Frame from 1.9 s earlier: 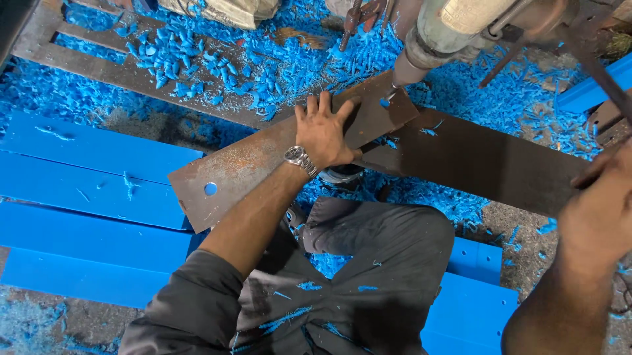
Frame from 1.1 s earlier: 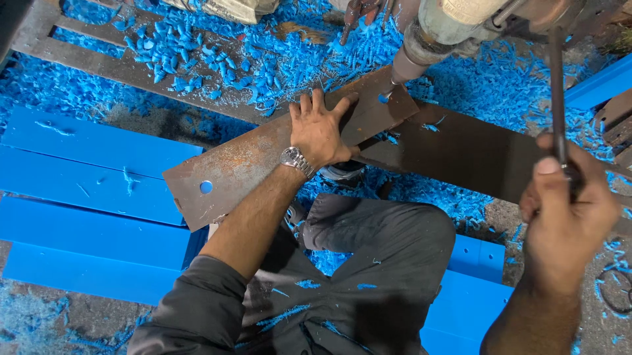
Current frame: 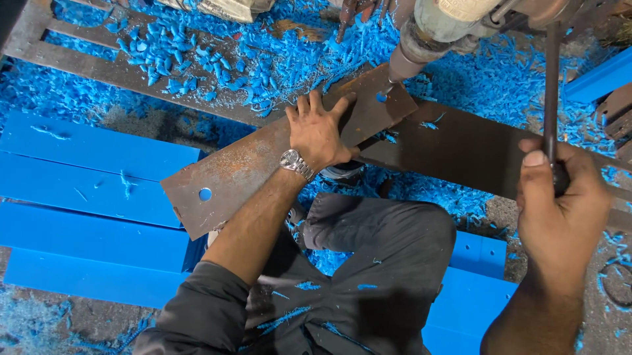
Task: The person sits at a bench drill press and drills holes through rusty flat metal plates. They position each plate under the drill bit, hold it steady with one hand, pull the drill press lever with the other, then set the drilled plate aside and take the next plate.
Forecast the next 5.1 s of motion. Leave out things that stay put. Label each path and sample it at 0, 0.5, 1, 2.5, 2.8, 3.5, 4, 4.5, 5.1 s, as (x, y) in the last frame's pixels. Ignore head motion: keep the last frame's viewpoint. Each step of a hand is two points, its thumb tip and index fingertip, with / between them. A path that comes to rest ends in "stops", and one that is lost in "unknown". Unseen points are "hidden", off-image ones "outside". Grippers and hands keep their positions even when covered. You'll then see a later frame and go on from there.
drill press feed lever: (551, 89) (604, 71) (568, 82) (526, 87) (520, 86) (517, 80) (517, 85) (511, 82) (507, 69)
right hand: (528, 155)/(529, 149) outside/(605, 136) (569, 146)/(552, 149) (478, 152)/(476, 153) (468, 146)/(470, 154) (467, 139)/(475, 147) (465, 137)/(477, 140) (455, 129)/(470, 128) (456, 108)/(473, 108)

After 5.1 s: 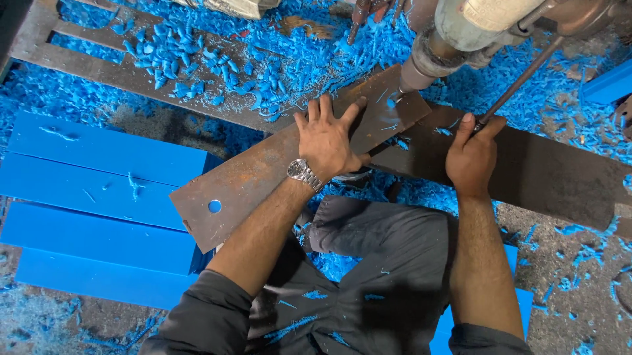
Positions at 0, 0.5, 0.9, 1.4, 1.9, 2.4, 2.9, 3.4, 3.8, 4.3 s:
drill press feed lever: (521, 79) (517, 73) (520, 57) (527, 35) (573, 39) (562, 66) (559, 61) (575, 57) (571, 72) (567, 76)
right hand: (468, 118)/(485, 118) (466, 103)/(495, 103) (471, 82)/(507, 82) (478, 72)/(502, 51) (461, 43)/(472, 27) (495, 26)/(503, 16) (547, 22)/(546, 19) outside (527, 86)/(519, 108) (529, 89)/(523, 120)

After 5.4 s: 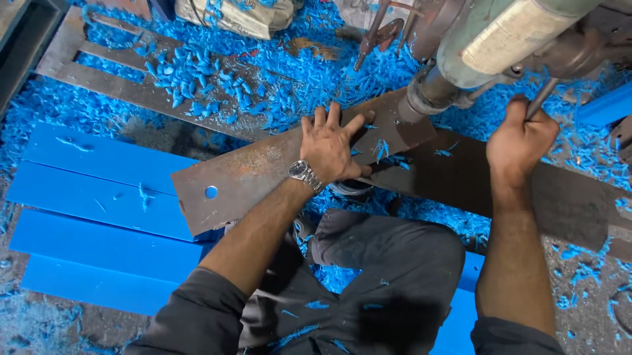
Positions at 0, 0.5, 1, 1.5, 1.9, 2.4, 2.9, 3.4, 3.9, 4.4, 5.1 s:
rusty metal plate with blue plastic block: (295, 161) (297, 163) (296, 166) (293, 168) (276, 191) (254, 238) (263, 231) (478, 230) (324, 221) (276, 192) (277, 182)
drill press feed lever: (543, 95) (578, 100) (560, 87) (547, 79) (519, 66) stops
left hand: (366, 173)/(369, 113) (369, 174)/(365, 114) (367, 178)/(366, 120) (366, 178)/(366, 119) (342, 206)/(350, 148) (311, 263)/(343, 239) (328, 271)/(346, 255) (363, 281)/(323, 250) (284, 261)/(314, 213) (258, 236)/(274, 176) (346, 194)/(349, 138)
right hand: (521, 101)/(510, 127) (532, 115)/(534, 143) unknown

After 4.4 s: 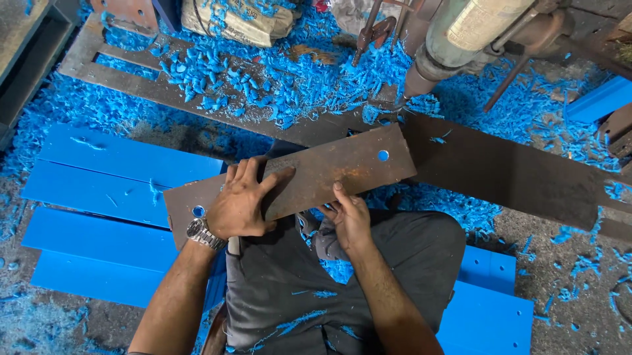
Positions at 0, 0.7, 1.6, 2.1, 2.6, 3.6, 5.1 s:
rusty metal plate with blue plastic block: (290, 185) (292, 175) (303, 180) (310, 172) stops
drill press feed lever: (523, 59) (522, 56) hidden hidden (618, 111) (532, 116) (530, 106)
left hand: (273, 227)/(289, 169) (358, 187)/(361, 132) (373, 187)/(378, 130) (382, 169)/(377, 113) (385, 168)/(380, 110) stops
right hand: (340, 185)/(328, 185) (490, 107)/(508, 98) unknown

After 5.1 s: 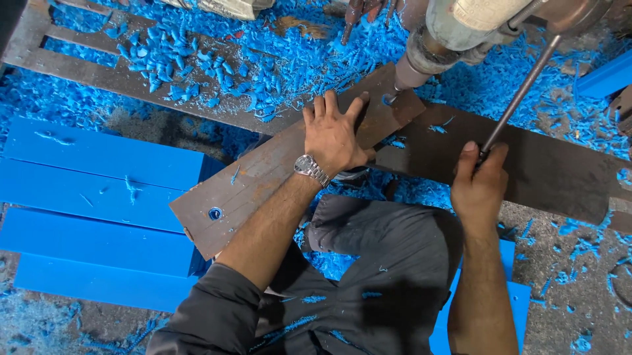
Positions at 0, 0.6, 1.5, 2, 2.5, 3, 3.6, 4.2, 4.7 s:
drill press feed lever: (521, 91) (517, 85) (515, 76) (515, 67) (539, 41) (570, 39) (580, 50) (569, 64) (559, 60)
right hand: (470, 142)/(482, 151) (464, 133)/(479, 135) (460, 109)/(488, 107) (467, 90)/(483, 94) (473, 70)/(511, 57) (465, 54)/(472, 50) (506, 67)/(521, 65) (542, 77)/(533, 97) (540, 71)/(543, 101)

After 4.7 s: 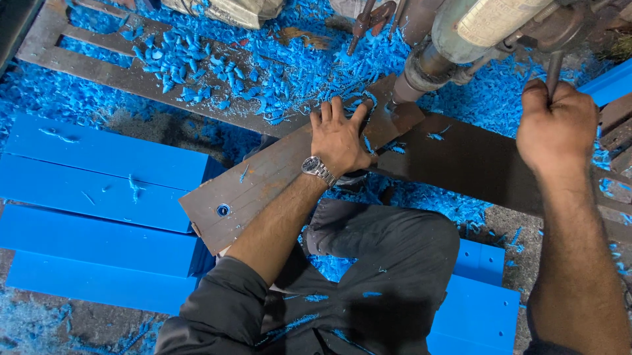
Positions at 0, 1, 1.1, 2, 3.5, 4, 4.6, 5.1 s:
rusty metal plate with blue plastic block: (301, 164) (304, 163) (301, 163) (302, 161) (296, 181) (306, 235) (310, 287) (308, 279)
drill press feed lever: (554, 71) (543, 75) (540, 69) (537, 77) hidden (457, 124) stops
left hand: (374, 163)/(367, 102) (376, 157)/(368, 98) (374, 159)/(368, 99) (378, 161)/(375, 100) (364, 193)/(372, 136) (355, 280)/(398, 234) (385, 332)/(412, 286) (354, 247)/(363, 222)
right hand: (536, 80)/(538, 108) (523, 84)/(512, 103) (525, 82)/(514, 95) (521, 70)/(512, 85) unknown

